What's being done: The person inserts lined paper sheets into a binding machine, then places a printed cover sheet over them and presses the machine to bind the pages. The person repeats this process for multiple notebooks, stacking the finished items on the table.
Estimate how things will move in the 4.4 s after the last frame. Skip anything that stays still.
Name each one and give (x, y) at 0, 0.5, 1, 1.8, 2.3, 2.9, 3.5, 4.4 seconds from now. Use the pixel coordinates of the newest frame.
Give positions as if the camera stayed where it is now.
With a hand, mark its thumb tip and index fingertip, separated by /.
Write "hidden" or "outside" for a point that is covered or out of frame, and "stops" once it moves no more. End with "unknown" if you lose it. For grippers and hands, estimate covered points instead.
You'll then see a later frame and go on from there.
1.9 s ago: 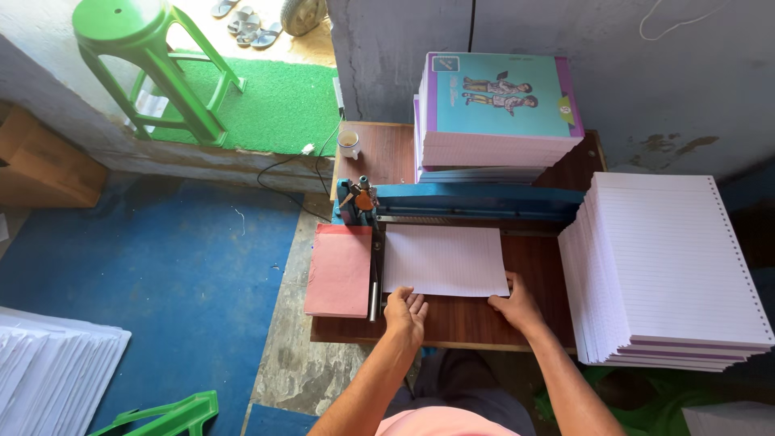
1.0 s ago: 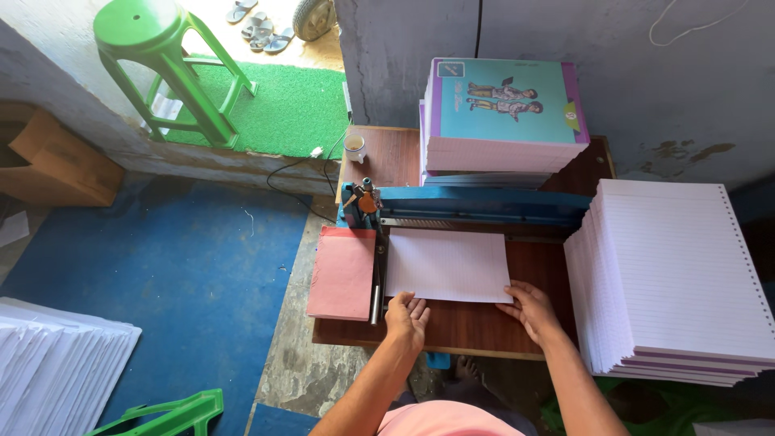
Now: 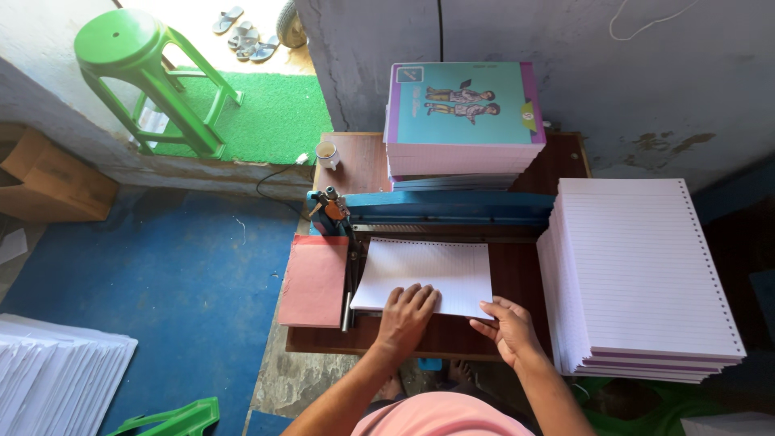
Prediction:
lined paper bundle with printed back cover: (425, 277) (447, 248) (452, 234) (647, 262) (639, 264) (638, 263) (647, 263) (641, 259)
left hand: (424, 307)/(435, 287) (404, 277)/(412, 251) (405, 231)/(411, 226) (579, 247)/(567, 227) (576, 246)/(564, 230) (607, 262)/(576, 243) (581, 256)/(558, 238) (421, 148)/(378, 103)
right hand: (483, 301)/(480, 301) (474, 270)/(479, 251) (509, 262)/(502, 260) (707, 286)/(710, 280) (693, 290)/(706, 285) (735, 250)/(680, 262) (716, 240)/(714, 238) (528, 162)/(534, 116)

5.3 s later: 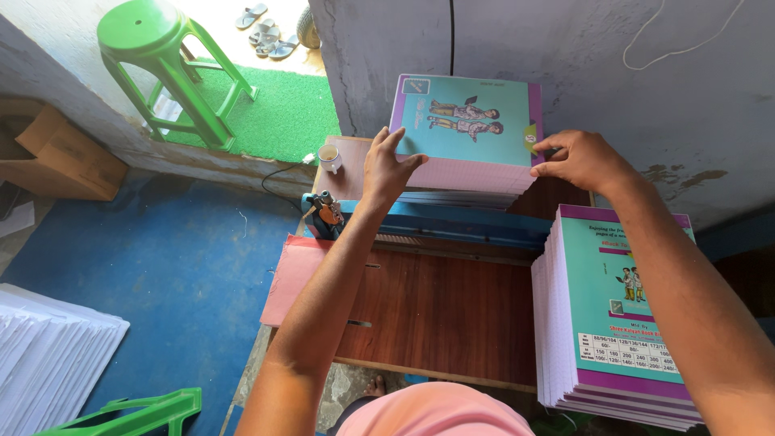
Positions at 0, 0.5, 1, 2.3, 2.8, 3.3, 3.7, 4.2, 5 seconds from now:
lined paper bundle with printed front cover: (466, 119) (466, 119) (466, 118) (464, 119) (463, 123) (466, 113) (474, 100) (468, 156) (442, 290)
left hand: (427, 158)/(398, 126) (427, 159)/(401, 131) (424, 159)/(403, 130) (456, 168)/(455, 143) (455, 166)/(458, 157) (461, 141)/(465, 135) (419, 118)/(420, 114) (387, 135)/(380, 119) (380, 280)/(380, 268)
right hand: (533, 176)/(537, 148) (516, 170)/(515, 159) (519, 163)/(515, 159) (522, 152)/(523, 158) (511, 172)/(515, 173) (534, 150)/(532, 133) (550, 99)/(551, 87) (568, 144)/(578, 137) (505, 304)/(511, 281)

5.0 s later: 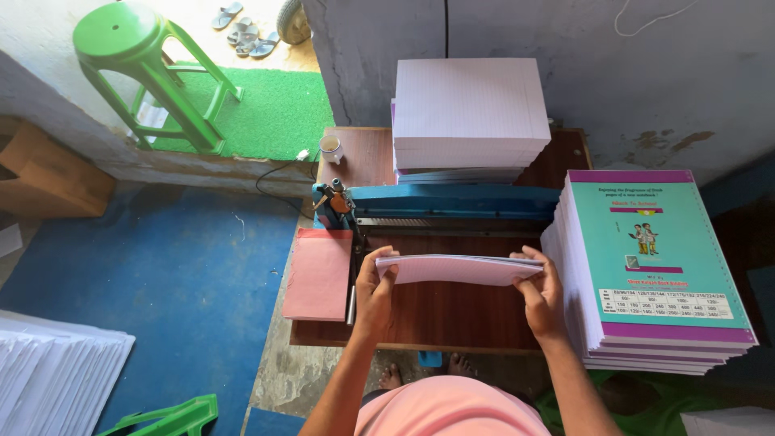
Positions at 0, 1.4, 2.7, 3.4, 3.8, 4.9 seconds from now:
lined paper bundle with printed front cover: (458, 268) (457, 265) (457, 275) (445, 299) (447, 284) (437, 262)
left hand: (394, 265)/(393, 252) (391, 258)/(396, 253) (363, 267)/(387, 266) (384, 304)/(393, 316) (393, 288)/(395, 297) (410, 295)/(409, 286)
right hand: (518, 276)/(522, 254) (521, 267)/(516, 264) (550, 292)/(530, 283) (516, 330)/(508, 328) (512, 314)/(506, 314) (501, 286)/(500, 279)

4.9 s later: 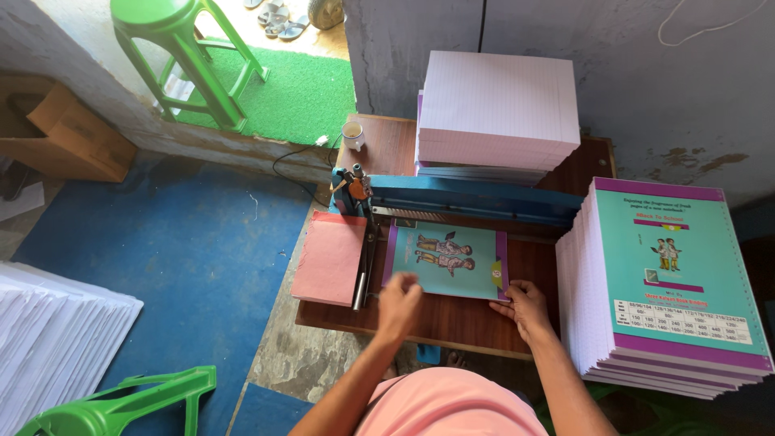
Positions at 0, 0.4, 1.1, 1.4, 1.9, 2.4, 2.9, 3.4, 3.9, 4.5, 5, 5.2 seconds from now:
left hand: (416, 288)/(416, 280) (430, 285)/(430, 285) (421, 271)/(413, 280) (423, 272)/(414, 278) (421, 276)/(415, 279) stops
right hand: (508, 289)/(508, 283) (495, 286)/(492, 278) (476, 302)/(487, 278) (476, 302)/(484, 279) (479, 300)/(488, 272) (484, 284)/(495, 273) (497, 278)/(497, 271) (497, 271)/(495, 265) stops

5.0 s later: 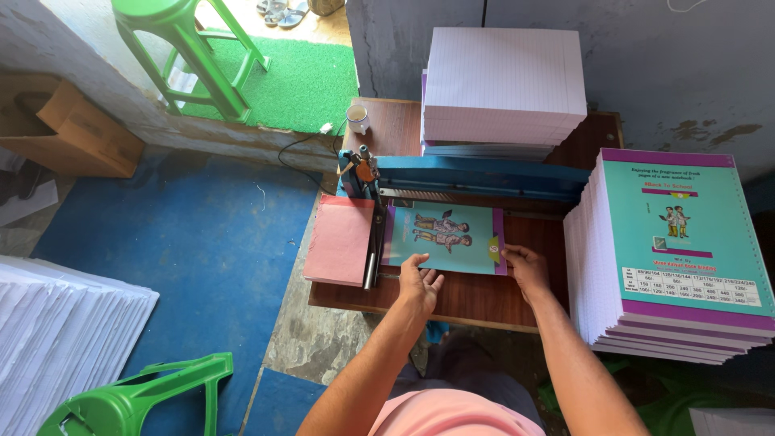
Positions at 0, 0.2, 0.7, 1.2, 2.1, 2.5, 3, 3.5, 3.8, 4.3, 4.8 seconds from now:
lined paper bundle with printed front cover: (444, 236) (444, 236) (445, 237) (443, 236) (442, 248) (444, 255) (447, 251) (465, 216) (451, 197) (515, 208) (670, 213)
left hand: (425, 256)/(417, 261) (424, 256)/(416, 261) (424, 256)/(416, 260) (420, 264)/(421, 264) (411, 281)/(417, 283) (414, 290)/(418, 297) (441, 282)/(448, 265) (419, 233)/(429, 218) (404, 199)/(408, 195) (458, 197)/(462, 195) (590, 197)/(586, 198)
right hand: (503, 249)/(499, 245) (502, 248)/(499, 244) (503, 249)/(499, 245) (502, 250)/(498, 245) (501, 267)/(501, 266) (495, 280)/(491, 278) (503, 273)/(499, 273) (507, 235)/(499, 230) (490, 223)/(486, 208) (575, 214)/(571, 210) (736, 212)/(741, 207)

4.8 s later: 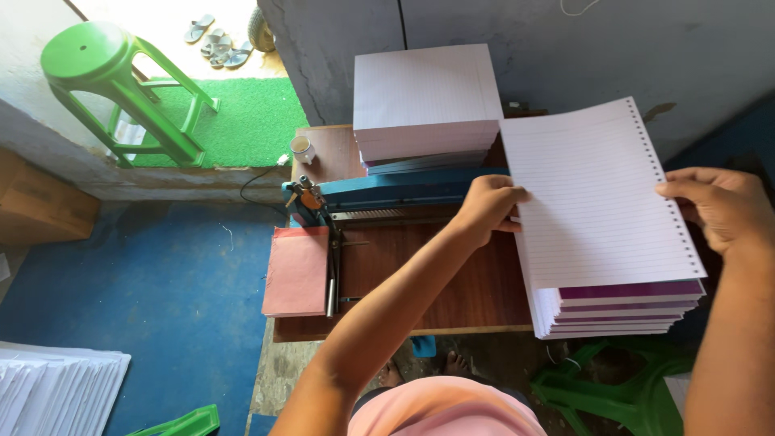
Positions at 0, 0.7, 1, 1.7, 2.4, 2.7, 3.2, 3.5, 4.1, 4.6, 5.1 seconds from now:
lined paper bundle with printed front cover: (596, 197) (610, 220) (606, 221) (608, 221) (613, 217) (609, 210) stops
left hand: (528, 193)/(527, 194) (550, 218)/(529, 202) (549, 227)/(524, 204) (579, 216)/(525, 211) (558, 209)/(515, 203) (504, 198)/(481, 191) (439, 206)/(442, 207) (415, 203)/(420, 204) (424, 192)/(429, 193) (425, 182)/(430, 185) (395, 131)/(407, 141)
right hand: (660, 187)/(664, 181) (666, 219)/(670, 215) (663, 224)/(673, 223) (692, 183)/(635, 210) (683, 178)/(649, 201) (637, 159)/(666, 139) (455, 135)/(458, 124) (448, 128)/(451, 124) (447, 125)/(450, 125) (452, 115)/(456, 120) (435, 126)/(439, 136)

